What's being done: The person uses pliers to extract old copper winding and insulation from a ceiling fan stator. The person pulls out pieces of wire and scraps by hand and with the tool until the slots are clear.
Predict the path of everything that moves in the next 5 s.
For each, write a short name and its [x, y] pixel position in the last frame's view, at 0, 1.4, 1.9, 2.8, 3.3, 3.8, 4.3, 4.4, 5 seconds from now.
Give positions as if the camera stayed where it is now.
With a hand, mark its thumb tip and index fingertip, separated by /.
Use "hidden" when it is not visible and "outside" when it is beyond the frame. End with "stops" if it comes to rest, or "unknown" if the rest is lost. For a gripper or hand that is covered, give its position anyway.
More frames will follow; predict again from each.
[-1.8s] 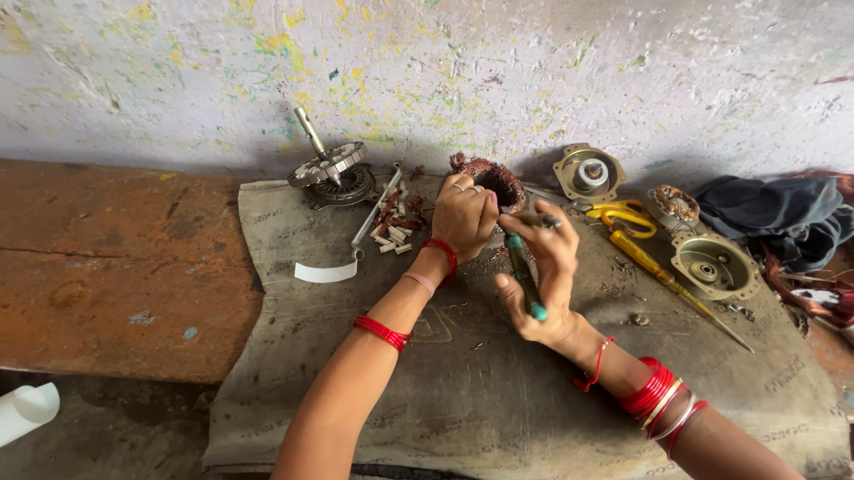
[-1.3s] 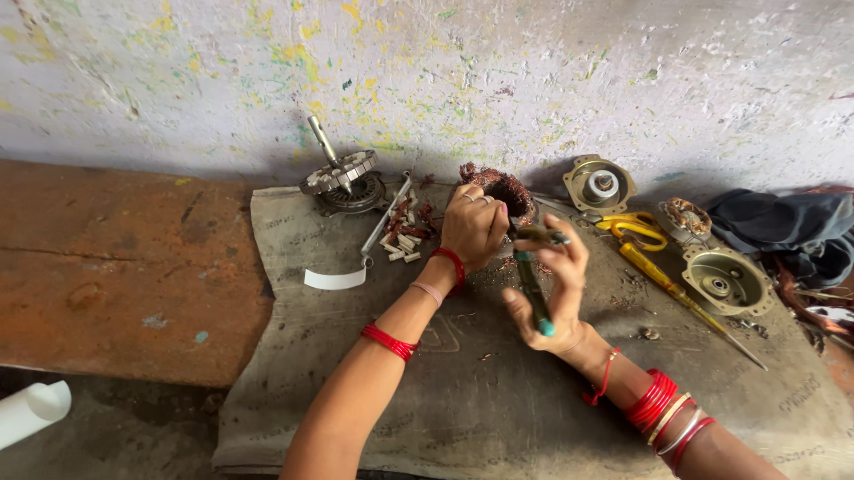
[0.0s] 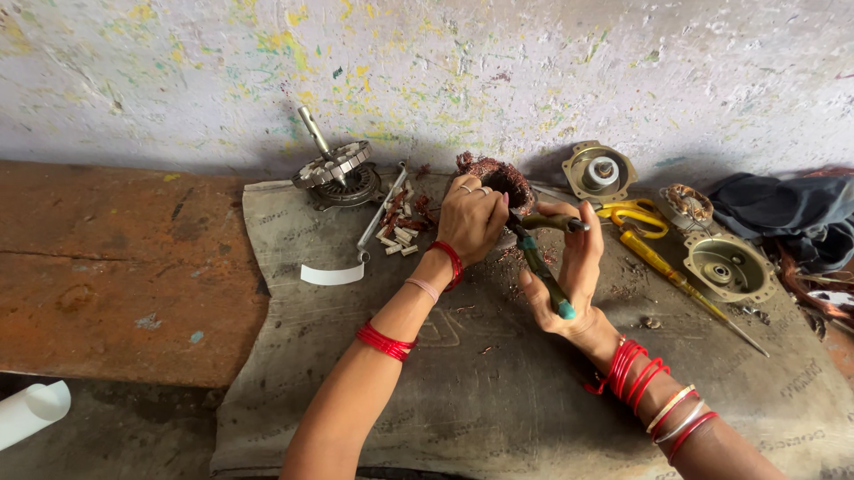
green-handled pliers: [540, 245] [511, 149] [510, 154] [534, 260] [518, 149] [513, 152] [526, 282] [525, 283] [526, 148]
right hand: [524, 271]/[588, 205] [498, 94]/[505, 97] [500, 99]/[502, 99] [527, 290]/[561, 265] [508, 99]/[514, 101] [503, 105]/[511, 101] [510, 303]/[543, 287] [508, 305]/[542, 289] [520, 100]/[524, 96]

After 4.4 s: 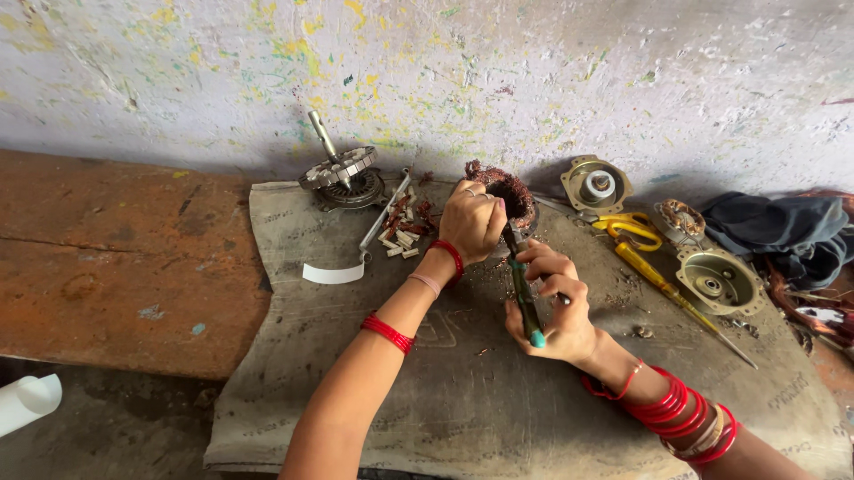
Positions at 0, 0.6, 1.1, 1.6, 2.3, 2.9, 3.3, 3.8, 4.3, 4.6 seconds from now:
green-handled pliers: [527, 283] [530, 157] [510, 156] [544, 252] [624, 199] [618, 210] [616, 211] stops
left hand: [500, 202]/[493, 225] [499, 202]/[493, 221] [497, 203]/[493, 218] [501, 203]/[495, 218] [500, 203]/[493, 222] [525, 222]/[494, 226] [509, 204]/[499, 217] [505, 202]/[504, 213] [504, 220]/[505, 215] [515, 213]/[507, 217]
right hand: [510, 305]/[544, 287] [526, 112]/[529, 108] [501, 106]/[495, 118] [536, 266]/[559, 247] [651, 182]/[665, 167] [634, 185]/[648, 178] [628, 186]/[643, 177] [619, 186]/[636, 177] stops

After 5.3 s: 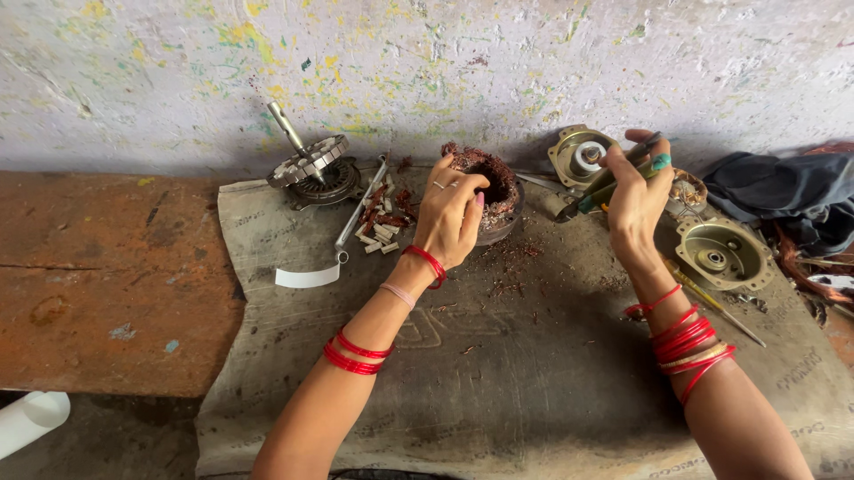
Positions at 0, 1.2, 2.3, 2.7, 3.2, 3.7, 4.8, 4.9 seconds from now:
green-handled pliers: [607, 185] [533, 214] [518, 247] [492, 273] [532, 177] [487, 145] [528, 160] [523, 158]
left hand: [478, 192]/[486, 185] [476, 190]/[482, 189] [476, 189]/[481, 193] [474, 192]/[480, 194] [474, 188]/[472, 205] [465, 183]/[471, 184] stops
right hand: [619, 152]/[629, 137] [533, 225]/[588, 149] [512, 271]/[577, 203] [474, 290]/[517, 267] [522, 168]/[539, 129] [470, 103]/[476, 91] [543, 126]/[538, 100] [540, 121]/[536, 107]

